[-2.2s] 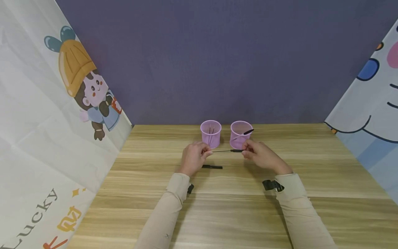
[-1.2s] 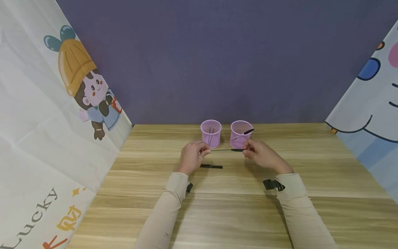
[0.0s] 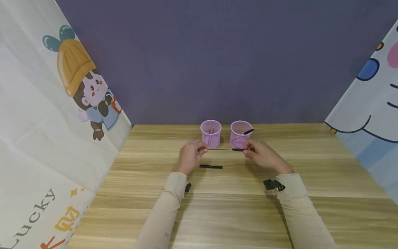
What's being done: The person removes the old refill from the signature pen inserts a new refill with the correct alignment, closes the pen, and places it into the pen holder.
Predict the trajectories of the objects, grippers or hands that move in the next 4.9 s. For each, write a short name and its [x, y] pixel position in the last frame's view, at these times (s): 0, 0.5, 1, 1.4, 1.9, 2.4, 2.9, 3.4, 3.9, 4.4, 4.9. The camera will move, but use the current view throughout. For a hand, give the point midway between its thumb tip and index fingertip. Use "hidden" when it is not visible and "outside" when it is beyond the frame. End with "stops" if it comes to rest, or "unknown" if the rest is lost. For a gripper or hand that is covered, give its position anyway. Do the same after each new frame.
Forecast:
thin pen refill: [218, 149] [216, 151] [216, 152] [215, 154] [213, 155] stops
left hand: [209, 150] [208, 151] [207, 152] [205, 155] [205, 155] [204, 155] [204, 157] [204, 158] [203, 158] [203, 158] [206, 144]

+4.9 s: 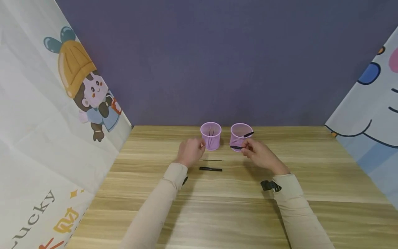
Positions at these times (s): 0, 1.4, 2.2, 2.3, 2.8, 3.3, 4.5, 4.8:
thin pen refill: [210, 138] [210, 138] [210, 136] [210, 135] [205, 130] [203, 131] [211, 151] [211, 151]
left hand: [206, 146] [211, 130] [210, 127] [210, 126] [199, 123] [195, 136] [205, 153] [204, 153]

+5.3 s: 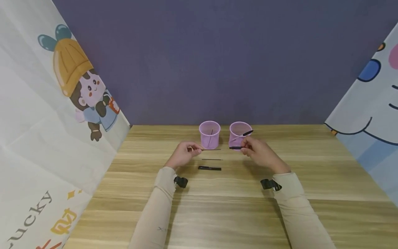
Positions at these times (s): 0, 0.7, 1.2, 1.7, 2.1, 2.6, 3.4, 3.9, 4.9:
black pen grip section: [236, 148] [233, 150] [231, 150] [231, 150] [231, 151] [231, 150] [231, 150] [230, 151] [227, 155]
right hand: [244, 150] [241, 152] [240, 152] [240, 152] [239, 153] [239, 152] [239, 153] [239, 153] [237, 158]

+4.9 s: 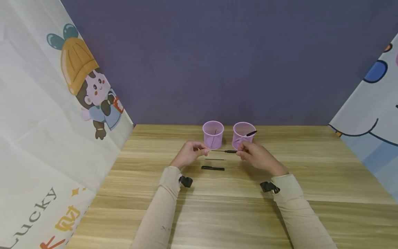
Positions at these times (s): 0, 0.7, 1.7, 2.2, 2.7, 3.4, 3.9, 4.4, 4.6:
black pen barrel: [213, 168] [213, 168] [213, 168] [213, 168] [213, 168] [214, 168] [214, 168] [214, 161] [212, 159]
left hand: [209, 152] [210, 152] [213, 155] [213, 155] [212, 157] [211, 169] [211, 170] [210, 165] [209, 162]

